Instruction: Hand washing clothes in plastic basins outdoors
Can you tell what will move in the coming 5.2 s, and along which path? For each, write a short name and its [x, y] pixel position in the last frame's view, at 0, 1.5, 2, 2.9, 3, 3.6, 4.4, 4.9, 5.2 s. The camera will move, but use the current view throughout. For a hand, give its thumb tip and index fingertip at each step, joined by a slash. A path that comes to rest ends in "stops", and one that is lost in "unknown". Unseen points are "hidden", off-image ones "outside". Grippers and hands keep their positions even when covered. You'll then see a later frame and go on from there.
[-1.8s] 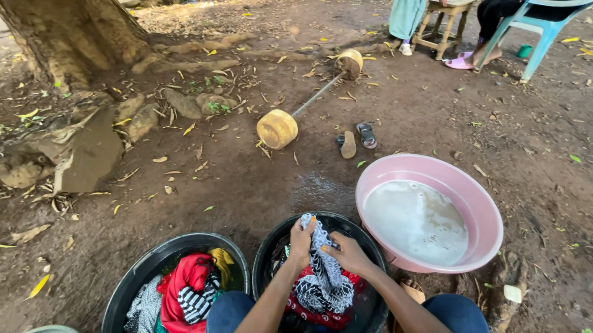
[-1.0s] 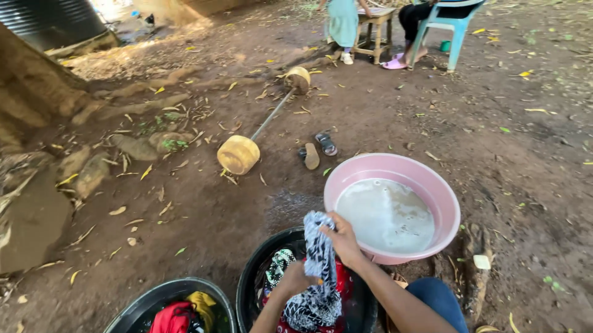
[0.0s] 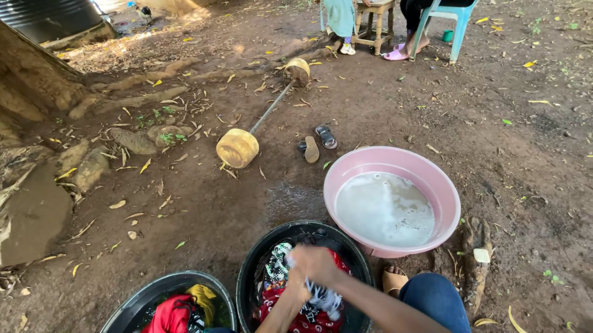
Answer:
black-and-white patterned cloth: [321, 292] [315, 267] [315, 286] [317, 257] [303, 262] [319, 299] [311, 274] [311, 258] [295, 272]
left hand: [303, 258]/[308, 257] [278, 244]/[277, 239] [293, 246]/[295, 251] [294, 238]/[296, 236] [270, 231]/[272, 233] [302, 252]/[303, 256] [307, 263]/[302, 258] [295, 242]/[295, 240] [274, 236]/[283, 237]
right hand: [294, 255]/[297, 264] [282, 284]/[279, 278] [298, 238]/[307, 243] [333, 207]/[335, 209] [315, 234]/[310, 226] [305, 233]/[308, 239] [310, 233]/[312, 233] [332, 212]/[335, 215] [272, 287]/[279, 286]

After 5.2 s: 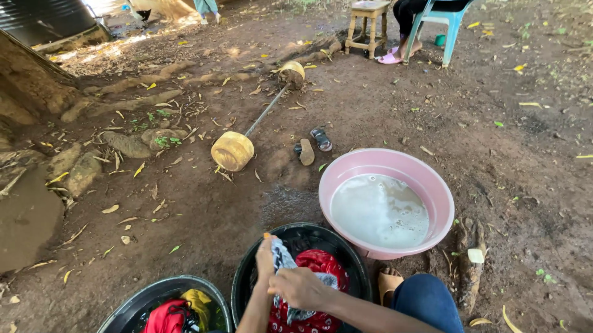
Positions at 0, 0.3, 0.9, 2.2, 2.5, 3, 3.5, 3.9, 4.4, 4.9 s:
black-and-white patterned cloth: [292, 273] [310, 292] [297, 287] [308, 270] [302, 281] [315, 288] [313, 285] [316, 291] [314, 307] [314, 305]
left hand: [270, 237]/[279, 238] [285, 242]/[293, 250] [271, 235]/[273, 235] [289, 230]/[279, 228] [282, 233]/[278, 239] [300, 239]/[309, 245] [302, 236]/[309, 247] [305, 249]/[314, 252] [294, 242]/[296, 255] [298, 252]/[307, 253]
right hand: [269, 288]/[276, 287] [297, 248]/[301, 259] [279, 261]/[281, 255] [307, 229]/[310, 225] [292, 245]/[302, 241] [302, 235]/[309, 246] [306, 233]/[312, 242] [300, 242]/[309, 252] [294, 263]/[303, 267] [288, 268]/[300, 274]

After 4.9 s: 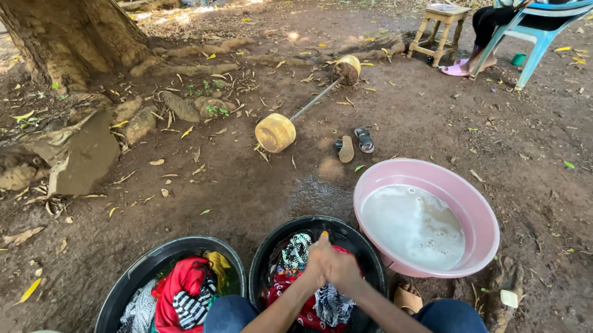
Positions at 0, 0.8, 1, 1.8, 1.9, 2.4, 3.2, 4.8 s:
black-and-white patterned cloth: [333, 302] [336, 284] [343, 282] [335, 293] [336, 285] [332, 280] [326, 274] [311, 277]
left hand: [326, 246]/[335, 250] [340, 240]/[334, 238] [344, 266]/[337, 256] [328, 244]/[329, 246] [331, 239]/[330, 249] [324, 234]/[322, 236] [311, 226]/[309, 226] [278, 243]/[277, 236]
right hand: [315, 259]/[325, 268] [334, 241]/[338, 246] [348, 226]/[349, 235] [322, 248]/[324, 251] [334, 232]/[337, 243] [336, 232]/[342, 246] [318, 255]/[314, 260] outside

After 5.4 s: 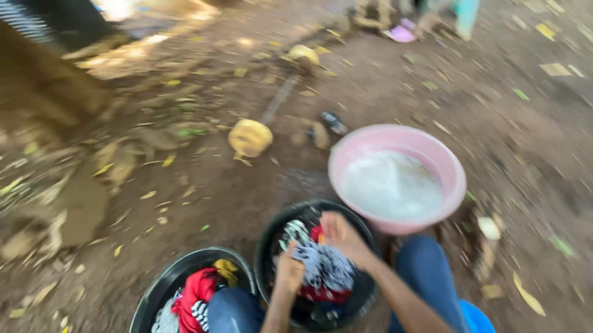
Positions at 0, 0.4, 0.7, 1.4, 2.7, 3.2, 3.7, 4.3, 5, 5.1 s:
black-and-white patterned cloth: [324, 265] [320, 257] [328, 256] [332, 269] [328, 263] [330, 236] [324, 269] [332, 242] [327, 271] [332, 269]
left hand: [295, 244]/[298, 243] [303, 249]/[297, 234] [323, 256]/[314, 261] [310, 240]/[320, 239] [318, 243]/[314, 240] [306, 236]/[304, 236] [306, 237]/[309, 235] [311, 232]/[311, 232] [310, 238]/[324, 242] [311, 235]/[319, 238]
right hand: [324, 236]/[325, 222] [315, 231]/[314, 238] [323, 215]/[320, 218] [315, 231]/[318, 242] [315, 232]/[324, 237] [357, 184]/[351, 189] [314, 247]/[313, 228] [351, 197]/[348, 202] [313, 239]/[310, 241] [316, 227]/[320, 235]

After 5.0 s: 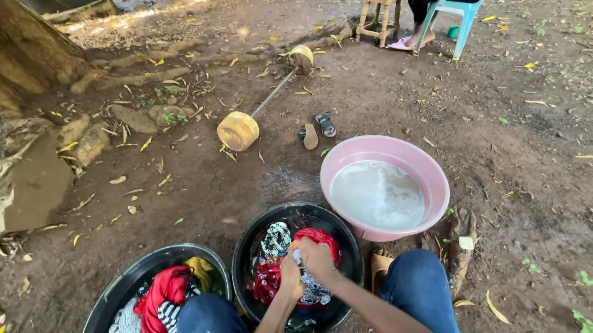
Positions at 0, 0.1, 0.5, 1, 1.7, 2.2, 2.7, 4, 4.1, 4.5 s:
black-and-white patterned cloth: [311, 282] [317, 281] [315, 280] [309, 259] [315, 281] [318, 270] [326, 272] [331, 281] stops
left hand: [297, 246]/[312, 252] [299, 244]/[306, 247] [297, 252]/[299, 245] [283, 242]/[288, 241] [297, 249]/[303, 255] [298, 262]/[303, 259] [281, 247]/[278, 241] [292, 244]/[304, 252] [293, 244]/[306, 252] [292, 248]/[295, 261]
right hand: [300, 248]/[296, 250] [305, 236]/[307, 244] [302, 246]/[306, 250] [320, 227]/[319, 235] [305, 237]/[307, 240] [311, 233]/[313, 237] [285, 271]/[285, 262] [287, 269]/[288, 261] [288, 272]/[289, 270] [292, 259]/[295, 268]

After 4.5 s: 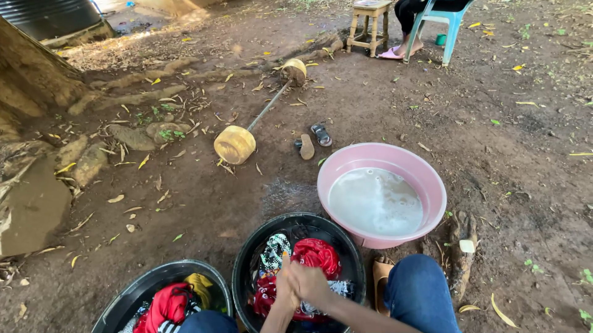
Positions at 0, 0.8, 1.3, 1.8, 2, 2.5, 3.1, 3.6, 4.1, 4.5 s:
black-and-white patterned cloth: [329, 291] [315, 280] [303, 263] [315, 289] [312, 287] [319, 283] [314, 281] [315, 284] [317, 283] [325, 272]
left hand: [289, 257]/[292, 271] [292, 268]/[294, 268] [260, 244]/[264, 239] [307, 263]/[306, 261] [302, 262]/[303, 255] [303, 264]/[301, 258] [291, 259]/[297, 258] [299, 261]/[298, 266] [298, 268]/[296, 272] [321, 270]/[305, 245]
right hand: [288, 269]/[292, 278] [303, 253]/[304, 249] [328, 227]/[332, 226] [308, 269]/[310, 265] [303, 263]/[311, 261] [310, 252]/[306, 250] [305, 250]/[316, 251] [301, 252]/[311, 257] [308, 251]/[308, 254] [325, 231]/[321, 228]

